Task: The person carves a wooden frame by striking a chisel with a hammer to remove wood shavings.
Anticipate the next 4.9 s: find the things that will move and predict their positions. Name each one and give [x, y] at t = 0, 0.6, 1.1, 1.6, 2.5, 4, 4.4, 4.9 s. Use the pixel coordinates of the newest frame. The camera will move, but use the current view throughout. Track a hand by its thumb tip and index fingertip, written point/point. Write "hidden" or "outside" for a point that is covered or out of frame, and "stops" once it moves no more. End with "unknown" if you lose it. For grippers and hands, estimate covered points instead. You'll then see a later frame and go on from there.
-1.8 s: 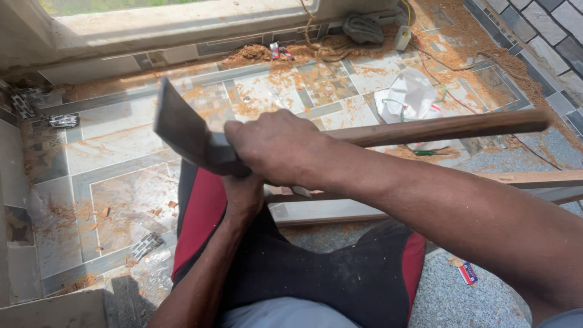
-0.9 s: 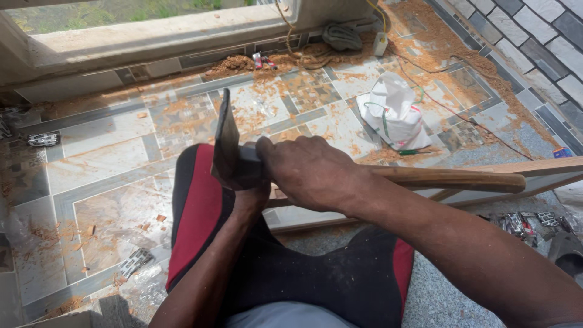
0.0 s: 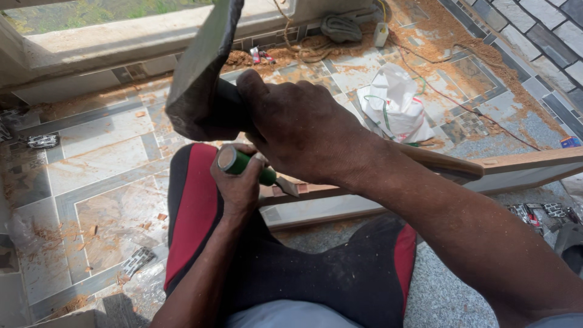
adze hammer with wooden handle: [221, 105] [181, 139] [175, 132] [200, 135] [200, 140] [402, 240] [388, 242] [385, 243]
green-handled chisel: [258, 172] [229, 170] [226, 170] [236, 166] [236, 167] [295, 158] [301, 166] [298, 161]
left hand: [258, 156]/[253, 150] [249, 153]/[239, 144] [251, 154]/[243, 148] [261, 153]/[250, 145] [262, 151]/[245, 138] [308, 136]/[303, 135] [309, 149]/[303, 146] [304, 143]/[298, 139]
right hand: [256, 134]/[262, 101] [225, 141]/[219, 123] [219, 144]/[214, 119] [243, 145]/[240, 129] [239, 150]/[239, 133] [387, 258]/[403, 258] [377, 260]/[387, 259] [375, 260]/[384, 258]

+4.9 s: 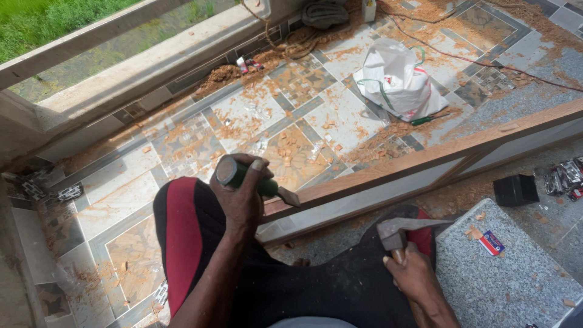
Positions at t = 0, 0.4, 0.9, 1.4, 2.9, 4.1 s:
adze hammer with wooden handle: [394, 238] [392, 238] [394, 238] [394, 236] [247, 88] [388, 236]
green-handled chisel: [259, 183] [254, 175] [259, 183] [262, 178] [276, 164] [241, 193]
left hand: [259, 164]/[254, 160] [246, 156]/[241, 153] [258, 164]/[252, 161] [264, 158]/[260, 154] [293, 146]/[288, 142] [237, 175]/[231, 172]
right hand: [386, 259]/[397, 254] [384, 260]/[394, 254] [386, 260]/[396, 253] [388, 260]/[399, 253] [278, 112]/[280, 88] [383, 259]/[398, 245]

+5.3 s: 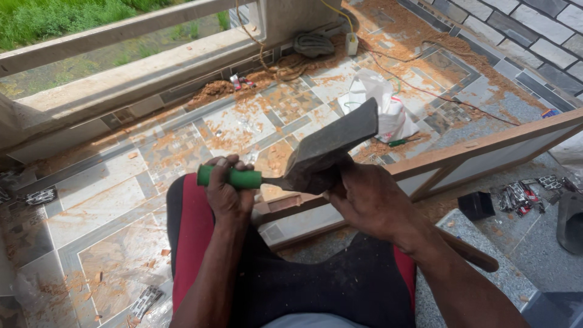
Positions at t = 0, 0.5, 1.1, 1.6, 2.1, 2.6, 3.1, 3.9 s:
adze hammer with wooden handle: [323, 166] [399, 234] [406, 264] [383, 235] [388, 239] stops
green-handled chisel: [246, 179] [261, 176] [298, 161] [295, 167] [301, 174] [291, 150] [293, 151] [282, 152]
left hand: [227, 164]/[221, 160] [272, 156]/[268, 151] [314, 161]/[303, 140] [306, 168]/[304, 148] [311, 173]/[314, 152] [305, 142]/[302, 129] [306, 142]/[305, 132] [298, 137]/[291, 133]
right hand: [325, 197]/[333, 179] [387, 257]/[399, 248] [383, 265]/[390, 267] [373, 257]/[383, 260] [379, 261]/[386, 264] stops

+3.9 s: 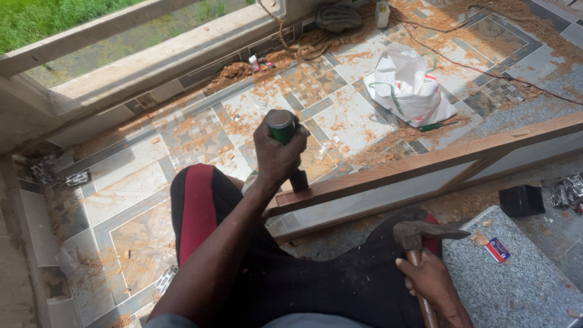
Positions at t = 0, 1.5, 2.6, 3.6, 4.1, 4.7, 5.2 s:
adze hammer with wooden handle: [412, 238] [322, 118] [344, 149] [334, 156] [337, 132] [324, 132] [396, 176]
green-handled chisel: [288, 146] [301, 152] [299, 163] [268, 151] [336, 183] [294, 159] [299, 167]
left hand: [306, 129]/[299, 125] [321, 140]/[311, 129] [323, 159]/[318, 145] [290, 138]/[281, 138] [354, 129]/[352, 108] [322, 154]/[316, 132] [324, 164]/[316, 158]
right hand: [399, 262]/[408, 266] [339, 141]/[350, 127] [348, 176]/[354, 162] [333, 190]/[342, 166] [356, 165]/[351, 143] [331, 163]/[336, 141] [377, 208]/[387, 189]

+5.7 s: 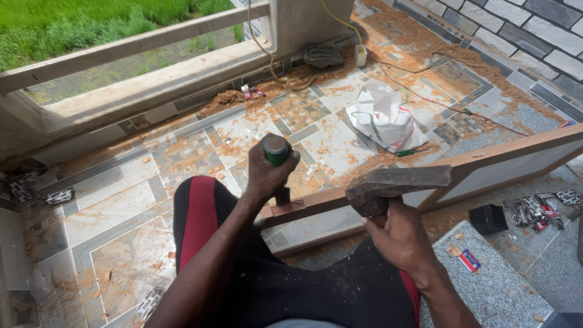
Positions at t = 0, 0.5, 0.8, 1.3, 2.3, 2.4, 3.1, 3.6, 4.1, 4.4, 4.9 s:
adze hammer with wooden handle: [378, 193] [383, 149] [310, 133] [331, 158] [360, 131] [365, 114] [360, 194] [392, 202] [439, 269] [432, 262] [355, 287]
green-handled chisel: [278, 164] [286, 166] [283, 165] [286, 171] [277, 167] [278, 165] [284, 189] [293, 169] [308, 244] [310, 238] [312, 230]
left hand: [298, 154]/[288, 153] [306, 157]/[297, 155] [304, 157]/[296, 148] [307, 173]/[302, 165] [297, 158]/[287, 155] [298, 159]/[288, 155] [304, 183]/[297, 180] [312, 163]/[305, 161] [320, 269]/[326, 249] [327, 264]/[329, 245] [327, 254]/[332, 233]
right hand: [367, 220]/[376, 197] [364, 181]/[369, 167] [324, 155]/[327, 145] [329, 185]/[336, 177] [337, 166]/[342, 148] [331, 155]/[337, 149] [351, 222]/[356, 194] [375, 229]/[386, 208] [407, 242]/[423, 230] [384, 258]/[402, 254] [384, 260]/[402, 261]

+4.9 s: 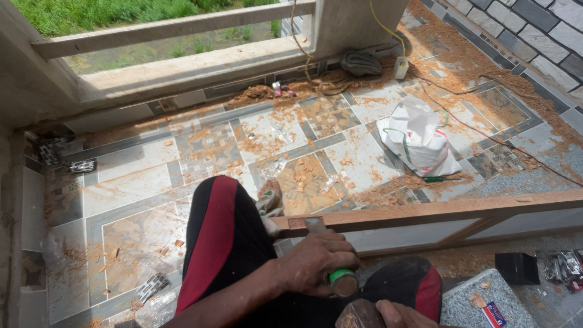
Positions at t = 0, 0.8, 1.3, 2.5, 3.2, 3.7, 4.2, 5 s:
adze hammer with wooden handle: [362, 317] [414, 307] [452, 304] [467, 215] [448, 202] [441, 206] [446, 197] [421, 195]
green-handled chisel: [332, 260] [323, 195] [371, 195] [375, 199] [382, 201] [374, 203] [366, 198] [363, 199]
left hand: [344, 289]/[354, 269] [340, 216]/[346, 185] [396, 200]/[404, 172] [396, 204]/[405, 188] [402, 211]/[409, 192] [394, 211]/[403, 195] [388, 203]/[399, 187] [383, 208]/[389, 192]
right hand: [398, 295]/[418, 300] [414, 292]/[433, 291] [423, 289]/[443, 283] [440, 235]/[457, 226] [430, 225]/[446, 208] [421, 226]/[437, 214] [423, 220]/[438, 205] [407, 217]/[424, 205]

